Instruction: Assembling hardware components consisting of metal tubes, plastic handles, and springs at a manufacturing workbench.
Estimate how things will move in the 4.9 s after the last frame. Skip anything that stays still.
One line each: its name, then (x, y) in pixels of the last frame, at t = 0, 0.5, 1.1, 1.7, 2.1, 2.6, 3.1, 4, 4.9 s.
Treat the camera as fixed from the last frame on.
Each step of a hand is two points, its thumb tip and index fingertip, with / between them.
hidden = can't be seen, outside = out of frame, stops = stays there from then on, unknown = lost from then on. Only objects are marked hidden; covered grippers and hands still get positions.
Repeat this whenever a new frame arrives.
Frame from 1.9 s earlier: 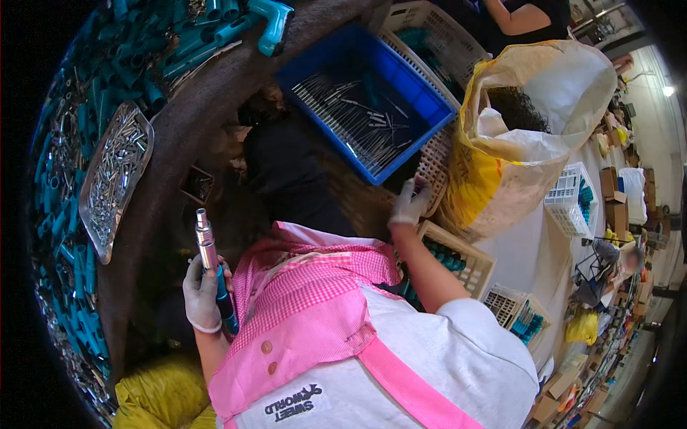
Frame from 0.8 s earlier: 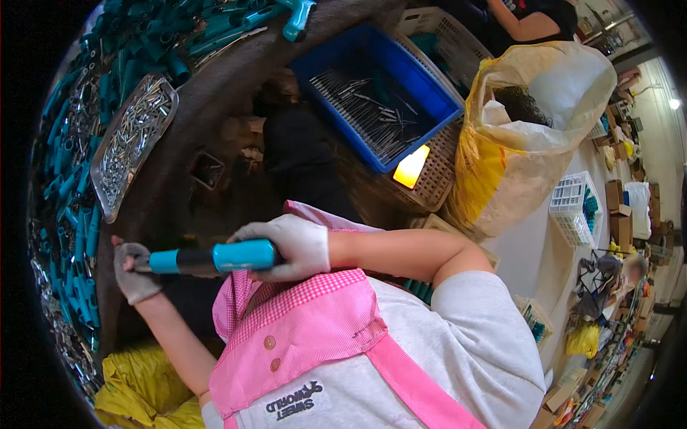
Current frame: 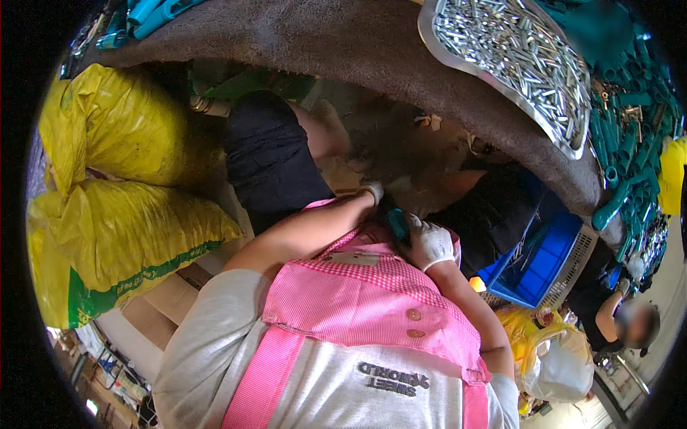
assembled teal and black tool with metal tip: (395, 219) (390, 206) (391, 167) (454, 231) (498, 282) (542, 340) (420, 375) (359, 339) (372, 340)
left hand: (381, 196)/(382, 190) (383, 188)/(383, 188) (404, 152)/(402, 151) (394, 150)/(384, 153) (385, 147)/(371, 148) (456, 213)/(480, 189) (439, 59)/(445, 68) (463, 78)/(466, 84) (447, 107)/(452, 106)
right hand: (399, 242)/(409, 216) (396, 230)/(406, 203) (381, 193)/(390, 182) (392, 187)/(392, 188) (384, 181)/(385, 182) (519, 362)/(542, 334) (414, 383)/(408, 382) (331, 331)/(327, 327) (343, 310)/(352, 329)

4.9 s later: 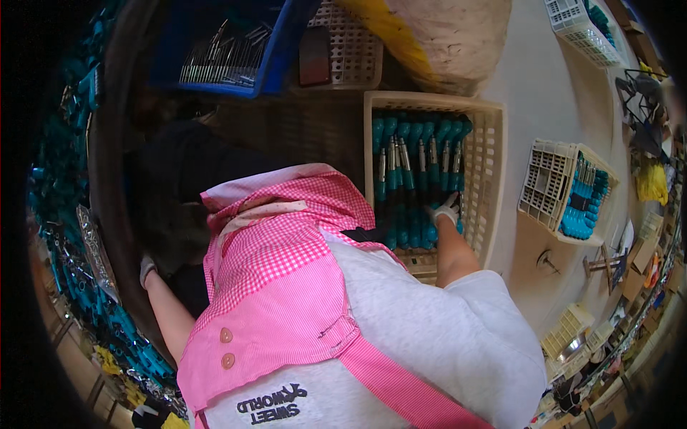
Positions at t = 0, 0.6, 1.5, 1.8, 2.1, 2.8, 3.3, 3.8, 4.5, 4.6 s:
slotted metal tube: hidden hidden hidden hidden hidden (54, 242) (75, 214) (128, 257) (150, 224) (152, 219)
thin metal rod: hidden hidden hidden hidden hidden hidden (66, 189) (125, 242) (138, 210) (140, 202)
left hand: (149, 238)/(153, 221) (156, 236)/(157, 218) (137, 297)/(138, 287) (126, 297)/(119, 300) (124, 293)/(120, 294) (93, 229)/(91, 229) (85, 254)/(79, 245) (122, 263)/(124, 254) (138, 221)/(145, 211) (140, 219)/(147, 206)
right hand: (423, 207)/(458, 194) (403, 191)/(433, 164) (90, 167)/(88, 167) (79, 239)/(79, 238) (90, 244)/(90, 245) (59, 240)/(51, 244) (79, 209)/(70, 211) (114, 233)/(110, 236) (131, 205)/(139, 201) (132, 196)/(139, 191)

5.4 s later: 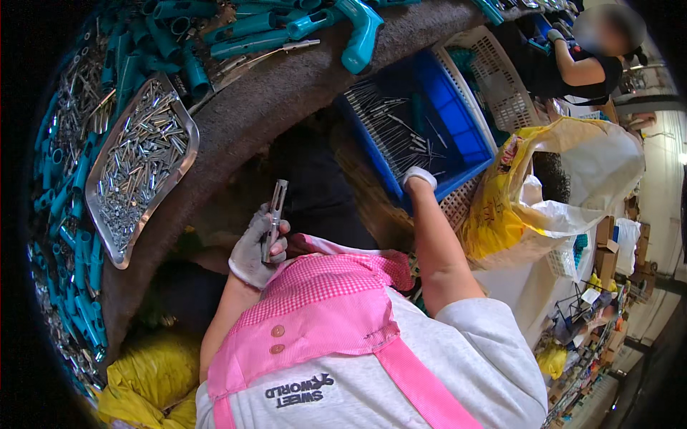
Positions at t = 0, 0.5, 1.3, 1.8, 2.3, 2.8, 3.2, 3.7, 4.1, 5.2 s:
blue plastic bin of metal rods: (416, 127) (416, 127) (409, 115) (411, 113) (412, 105) (424, 113) (425, 112) (422, 124) stops
slotted metal tube: (275, 218) (267, 221) (263, 226) (262, 223) (265, 226) (264, 227) (264, 224) (267, 223) (256, 219) (244, 249)
left hand: (264, 217)/(271, 209) (258, 219)/(266, 215) (255, 223)/(259, 220) (254, 218)/(260, 219) (256, 221)/(263, 223) (256, 222)/(262, 222) (257, 220)/(263, 217) (259, 219)/(264, 219) (249, 219)/(254, 220) (233, 251)/(242, 229)
right hand: (408, 183)/(409, 180) (387, 192)/(399, 171) (441, 181)/(434, 167) (429, 178)/(429, 168) (438, 163)/(438, 154) (449, 178)/(447, 168) (442, 169)/(447, 162) (387, 120)/(388, 120) (363, 116)/(366, 109) (351, 166)/(345, 165)

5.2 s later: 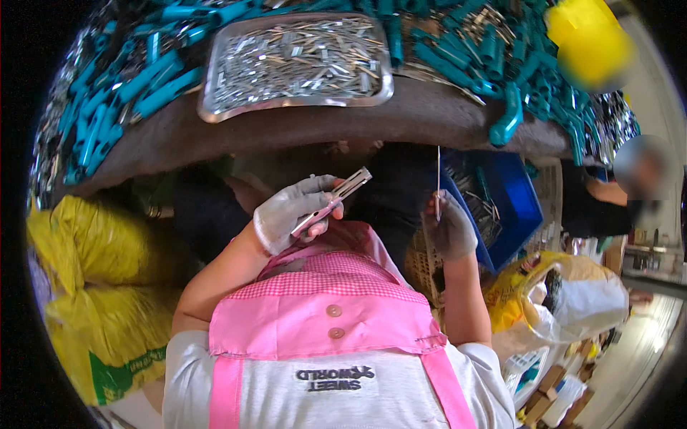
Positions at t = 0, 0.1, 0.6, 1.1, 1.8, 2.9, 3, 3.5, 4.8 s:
slotted metal tube: (333, 201) (319, 202) (312, 220) (316, 233) (330, 240) (325, 232) (323, 229) (291, 210) (297, 193)
thin metal rod: (438, 183) (420, 187) (380, 197) (362, 220) (356, 229) hidden hidden hidden hidden
dark coil spring: hidden hidden hidden hidden hidden hidden hidden (423, 26) (339, 130)
left hand: (327, 195)/(339, 184) (313, 199)/(325, 188) (307, 219)/(322, 211) (315, 231)/(334, 221) (327, 243)/(350, 225) (321, 222)/(332, 222) (320, 221)/(331, 222) (284, 212)/(292, 195) (284, 189)/(302, 183)
right hand: (442, 199)/(437, 195) (439, 208)/(435, 198) (403, 200)/(395, 190) (391, 217)/(386, 209) (379, 232)/(375, 223) (357, 202)/(344, 204) (353, 196)/(344, 198) (412, 31)/(425, 26) (368, 110)/(368, 84)

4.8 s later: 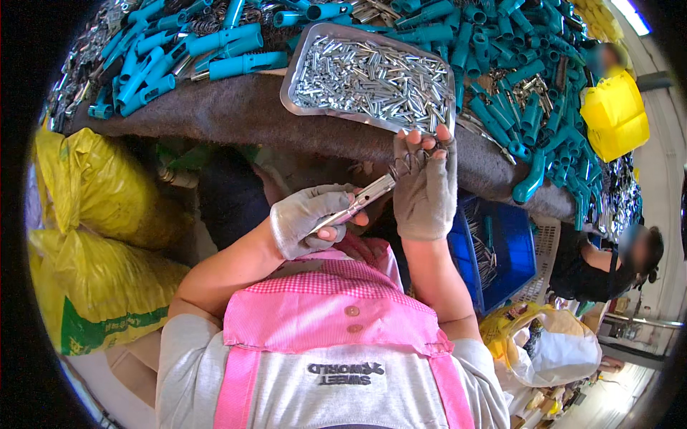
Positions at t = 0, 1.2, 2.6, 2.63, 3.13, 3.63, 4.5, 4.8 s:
slotted metal tube: (355, 205) (348, 192) (327, 228) (324, 228) (317, 231) hidden hidden hidden
dark coil spring: (411, 162) (384, 155) hidden hidden hidden hidden hidden hidden
teal plastic sleeve: hidden (510, 108) (369, 219) (367, 220) (351, 225) (340, 227) (342, 168) (338, 172)
left hand: (346, 198)/(360, 197) (340, 183)/(349, 181) (339, 204)/(344, 213) (339, 205)/(344, 215) (345, 206)/(346, 215) (342, 213)/(349, 216) (324, 168)/(338, 181) (325, 174)/(339, 171)
right hand: (442, 153)/(445, 131) (506, 108)/(525, 89) (389, 194)/(387, 201) (389, 197)/(387, 202) (379, 206)/(373, 207) (364, 186)/(350, 186) (363, 174)/(362, 162) (345, 191)/(347, 176)

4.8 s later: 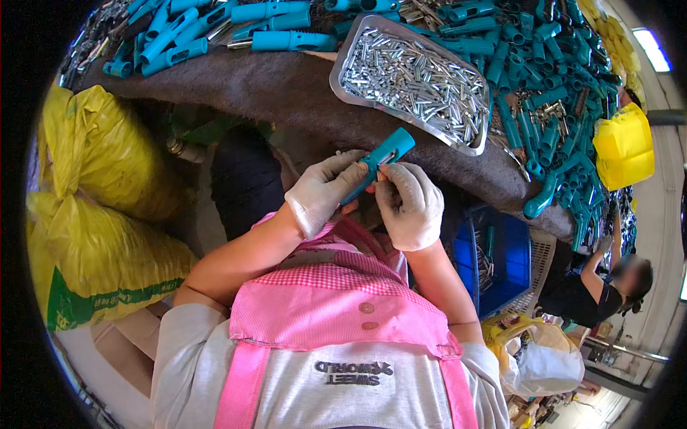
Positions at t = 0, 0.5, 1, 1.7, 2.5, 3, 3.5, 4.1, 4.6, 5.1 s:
slotted metal tube: hidden hidden (303, 203) (311, 204) (317, 214) hidden hidden (304, 226) stops
teal plastic sleeve: (376, 165) (383, 167) (317, 134) (320, 129) (349, 148) (350, 145) (340, 147) (318, 154) (317, 146) (327, 134)
small metal bolt: hidden hidden hidden (418, 70) (349, 159) (348, 162) hidden hidden hidden hidden
small metal nut: hidden hidden hidden hidden hidden hidden hidden hidden (383, 79) (386, 138)
left hand: (363, 165)/(373, 165) (367, 197)/(374, 160) (302, 135)/(320, 139) (309, 123)/(325, 136) (333, 149)/(349, 143) (337, 158)/(345, 140) (340, 169)/(341, 145) (312, 152)/(326, 156) (305, 139)/(328, 143) (310, 127)/(352, 114)
right hand: (379, 186)/(386, 171) (386, 180)/(382, 156) (394, 73)/(397, 62) (410, 76)/(419, 74) (350, 167)/(367, 157) (353, 166)/(361, 166) (352, 163)/(357, 161) (390, 94)/(386, 87) (387, 91)/(386, 82) (386, 144)/(395, 135)

